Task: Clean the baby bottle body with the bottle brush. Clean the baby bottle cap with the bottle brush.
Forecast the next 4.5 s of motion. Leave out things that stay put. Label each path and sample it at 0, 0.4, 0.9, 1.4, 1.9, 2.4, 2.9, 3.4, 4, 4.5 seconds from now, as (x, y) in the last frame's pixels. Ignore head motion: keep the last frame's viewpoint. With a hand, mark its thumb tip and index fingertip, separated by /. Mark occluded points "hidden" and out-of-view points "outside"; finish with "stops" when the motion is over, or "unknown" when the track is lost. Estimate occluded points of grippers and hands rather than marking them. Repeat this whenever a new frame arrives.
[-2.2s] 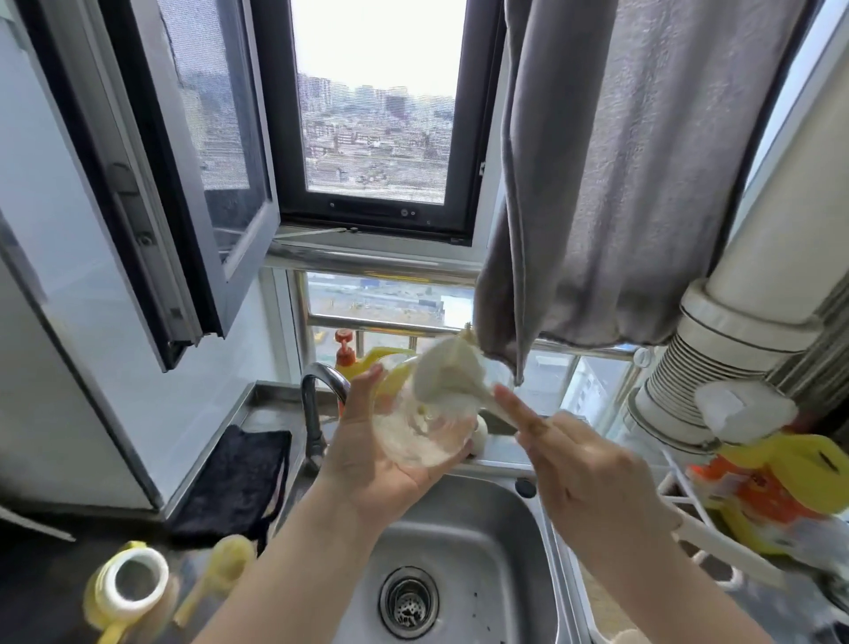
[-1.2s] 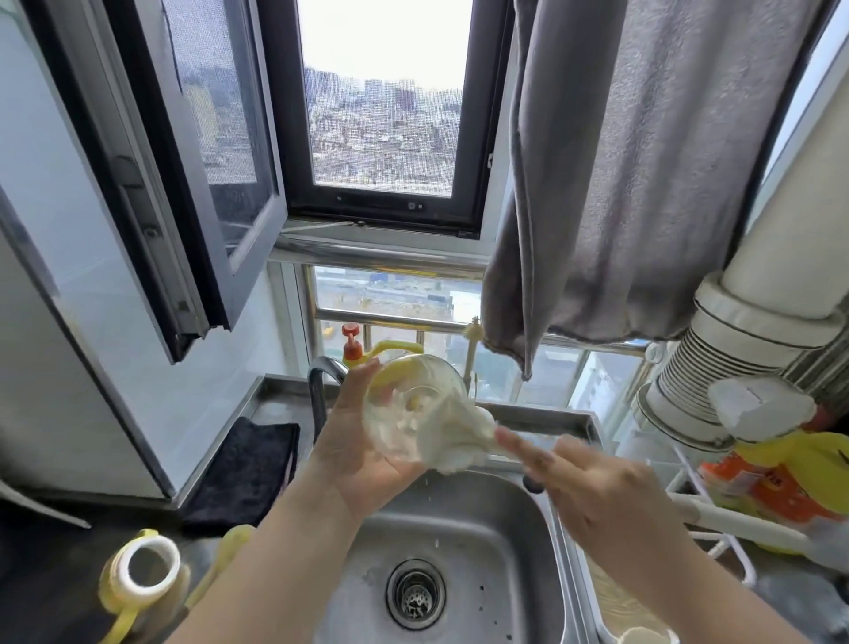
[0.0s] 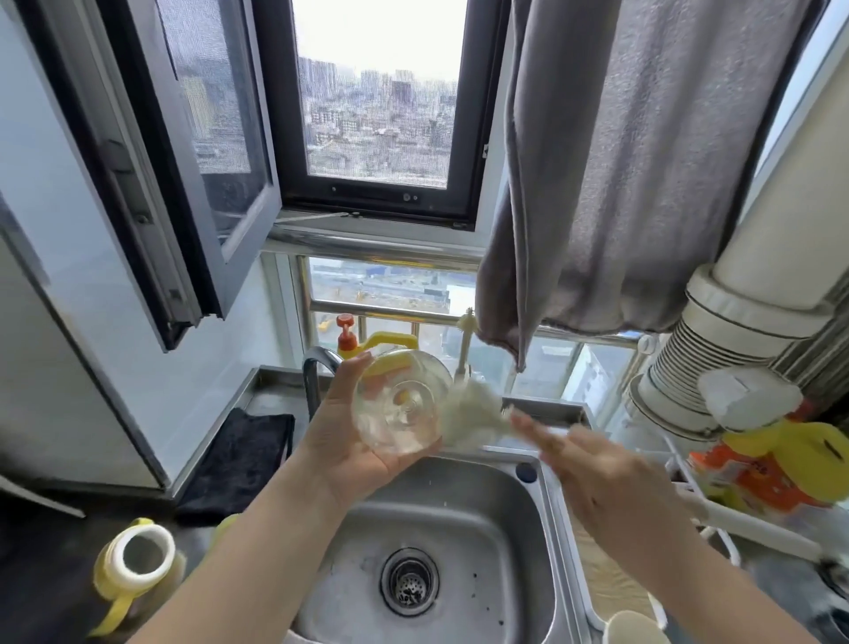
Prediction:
clear baby bottle body: (402, 402) (373, 414) (308, 525) (144, 636) (158, 625) (149, 632) (161, 600) stops
long white bottle brush: (471, 414) (454, 429) (427, 484) (293, 543) (272, 551) (261, 545) (398, 412) (388, 450) (233, 520) (209, 474)
yellow and white bottle cap ring with handles: (137, 563) (137, 563) (137, 563) (137, 563) (137, 563) (137, 563) (137, 563) (137, 563) (139, 560) (204, 509)
left hand: (386, 349)/(429, 350) (360, 374)/(395, 380) (341, 575)/(309, 492) outside/(137, 602) outside/(145, 597) outside/(76, 617) (301, 387)/(305, 373) (268, 395)/(276, 386) (122, 557)/(121, 580) (210, 498)/(213, 484)
right hand: (546, 460)/(512, 400) (507, 486)/(487, 440) (454, 531)/(431, 522) (337, 580)/(309, 589) (308, 587)/(286, 598) (296, 583)/(276, 592) (415, 450)/(405, 431) (410, 478)/(393, 462) (269, 545)/(245, 540) (293, 554)/(226, 484)

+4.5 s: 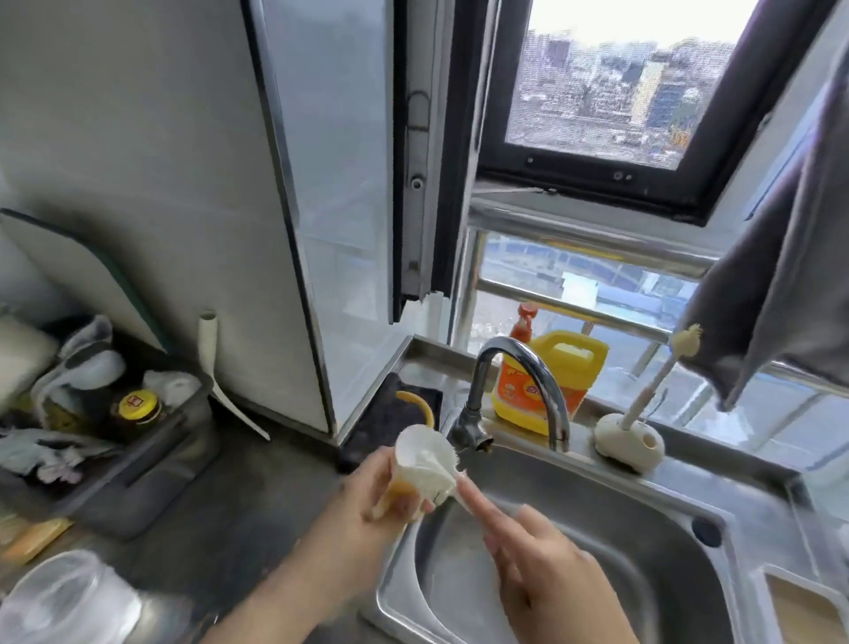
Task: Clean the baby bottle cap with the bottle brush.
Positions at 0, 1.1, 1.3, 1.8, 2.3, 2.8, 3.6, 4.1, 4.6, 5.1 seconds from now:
long white bottle brush: (427, 461) (722, 529) (773, 492) (795, 496) (779, 510) (762, 461) (779, 420) (737, 486) (717, 434) (741, 475)
yellow and white bottle cap ring with handles: (405, 486) (729, 484) (706, 505) (703, 484) (674, 455) (644, 448) (664, 420) (658, 403) (693, 473) (701, 413)
left hand: (429, 488)/(428, 472) (739, 564)/(758, 535) (771, 552)/(767, 518) (742, 464)/(702, 454) (699, 419)/(664, 423) (630, 392)/(640, 411) (638, 368)/(668, 394) (630, 370)/(663, 375) (704, 457)/(737, 456) (710, 483)/(753, 453)
right hand: (503, 576)/(451, 481) outside/(787, 538) outside/(834, 507) outside outside/(847, 546) (798, 551)/(830, 487) (801, 524)/(833, 461) (773, 600)/(789, 517) (758, 582)/(770, 465) (799, 611)/(793, 497)

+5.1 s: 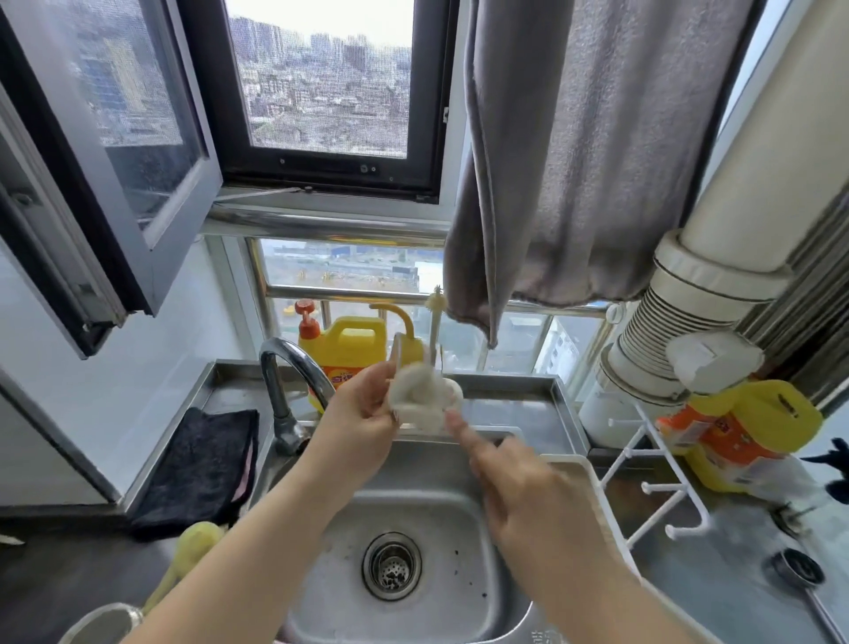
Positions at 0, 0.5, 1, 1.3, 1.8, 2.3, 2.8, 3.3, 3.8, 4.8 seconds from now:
long white bottle brush: (422, 397) (427, 353) (426, 338) (431, 338) (417, 385) (435, 341) (416, 397) (399, 362) (410, 406) (430, 392)
yellow and white bottle cap ring with handles: (407, 357) (413, 388) (410, 370) (422, 387) (397, 420) (427, 397) (396, 425) (406, 413) (386, 387) (371, 359)
left hand: (414, 411)/(431, 376) (423, 404)/(438, 379) (420, 396)/(427, 363) (436, 416)/(444, 367) (407, 394)/(428, 372) (426, 476)/(448, 382) (365, 366)/(433, 391) (371, 355)/(423, 363) (356, 358)/(413, 373) (373, 356)/(391, 328)
right hand: (474, 482)/(449, 400) (479, 403)/(463, 344) (464, 407)/(451, 346) (473, 406)/(458, 345) (460, 469)/(437, 396) (470, 413)/(460, 350) (457, 469)/(435, 397) (438, 433)/(428, 366) (446, 488)/(426, 414) (464, 478)/(447, 405)

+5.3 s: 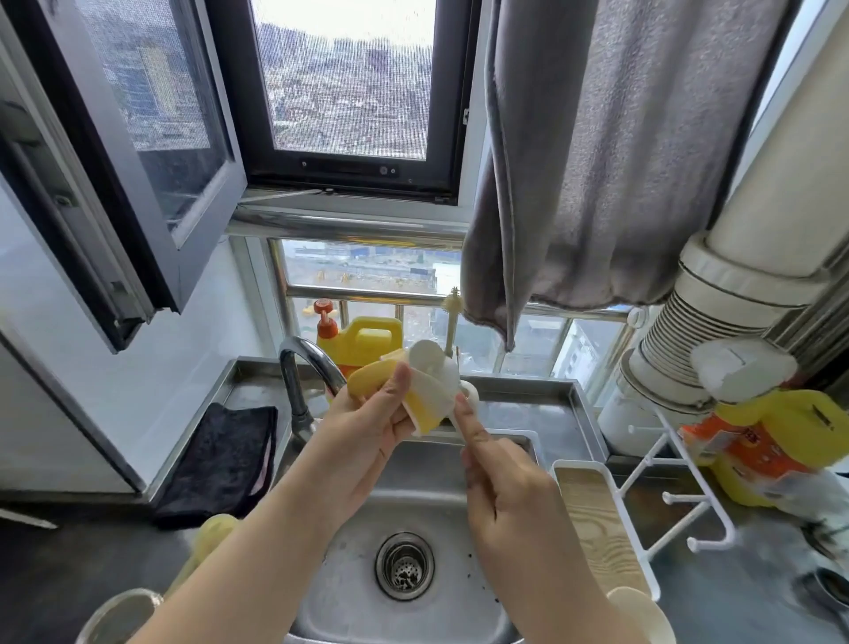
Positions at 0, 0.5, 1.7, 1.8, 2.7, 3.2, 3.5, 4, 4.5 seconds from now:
long white bottle brush: (432, 373) (424, 386) (423, 404) (422, 413) (430, 402) (398, 404) (416, 420) (415, 408) (442, 430)
yellow and white bottle cap ring with handles: (410, 394) (408, 416) (391, 373) (393, 372) (387, 366) (376, 372) (378, 376) (375, 358) (387, 379)
left hand: (410, 360)/(433, 355) (395, 357)/(425, 370) (400, 385)/(396, 377) (399, 387)/(392, 379) (391, 373)/(397, 366) (380, 368)/(398, 381) (345, 357)/(382, 367) (386, 368)/(400, 350) (365, 357)/(390, 364)
right hand: (458, 462)/(457, 388) (476, 485)/(449, 401) (473, 488)/(453, 414) (472, 500)/(451, 420) (467, 489)/(451, 414) (473, 500)/(432, 424) (483, 510)/(445, 434) (465, 498)/(441, 421) (482, 516)/(460, 425)

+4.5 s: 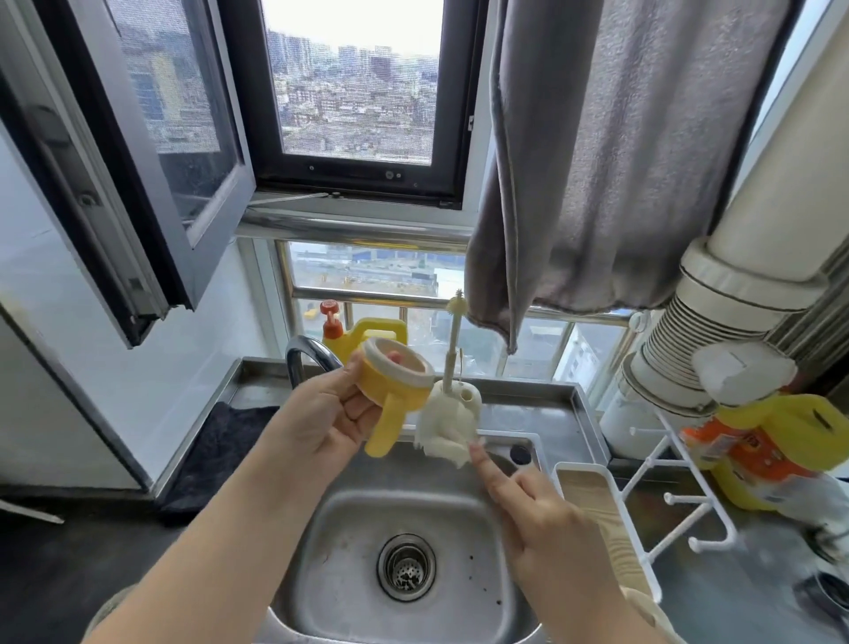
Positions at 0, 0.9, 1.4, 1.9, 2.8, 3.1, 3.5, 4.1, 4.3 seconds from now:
long white bottle brush: (447, 426) (502, 358) (488, 343) (445, 365) (432, 449) (423, 452) (415, 440) (400, 455) (421, 430)
yellow and white bottle cap ring with handles: (394, 376) (410, 408) (405, 451) (432, 431) (399, 436) (393, 434) (404, 420) (407, 409) (405, 403)
left hand: (373, 355)/(397, 361) (374, 381)/(400, 387) (375, 426)/(401, 430) (386, 422)/(399, 435) (395, 436)/(392, 430) (396, 444)/(393, 425) (408, 430)/(403, 414) (416, 413)/(404, 402) (418, 411)/(404, 411)
right hand: (486, 511)/(465, 422) (491, 424)/(497, 384) (431, 435)/(434, 448) (435, 469)/(453, 460) (489, 488)/(440, 413) (480, 471)/(446, 419) (482, 467)/(418, 420) (426, 479)/(397, 443) (481, 478)/(419, 415)

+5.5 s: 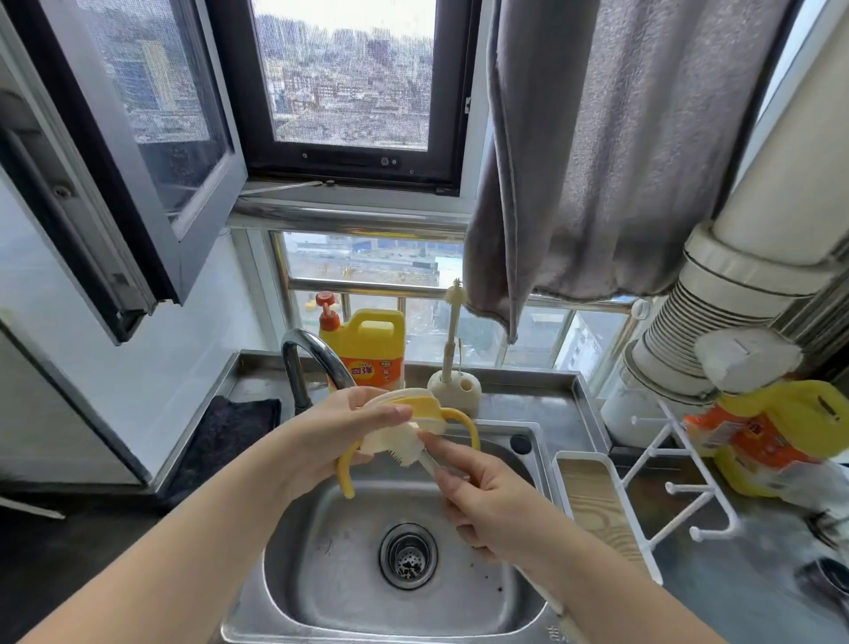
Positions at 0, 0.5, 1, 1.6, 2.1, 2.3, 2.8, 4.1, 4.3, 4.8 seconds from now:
long white bottle brush: (399, 441) (417, 439) (413, 441) (398, 443) (428, 446) (428, 455) (464, 484) (400, 424) (385, 414) (369, 404)
yellow and white bottle cap ring with handles: (410, 410) (409, 406) (409, 404) (404, 393) (422, 400) (428, 402) (425, 425) (380, 379) (369, 383) (353, 378)
left hand: (420, 422)/(411, 406) (427, 430)/(429, 399) (425, 433)/(424, 384) (420, 423)/(422, 372) (421, 445)/(426, 365) (430, 449)/(433, 368) (437, 481)/(464, 389) (396, 441)/(412, 343) (377, 442)/(398, 348) (365, 434)/(383, 345)
right hand: (431, 464)/(408, 426) (462, 469)/(422, 408) (454, 466)/(402, 420) (434, 454)/(406, 420) (458, 463)/(430, 436) (455, 469)/(424, 443) (459, 483)/(422, 457) (421, 435)/(390, 400) (402, 446)/(375, 408) (379, 436)/(357, 406)

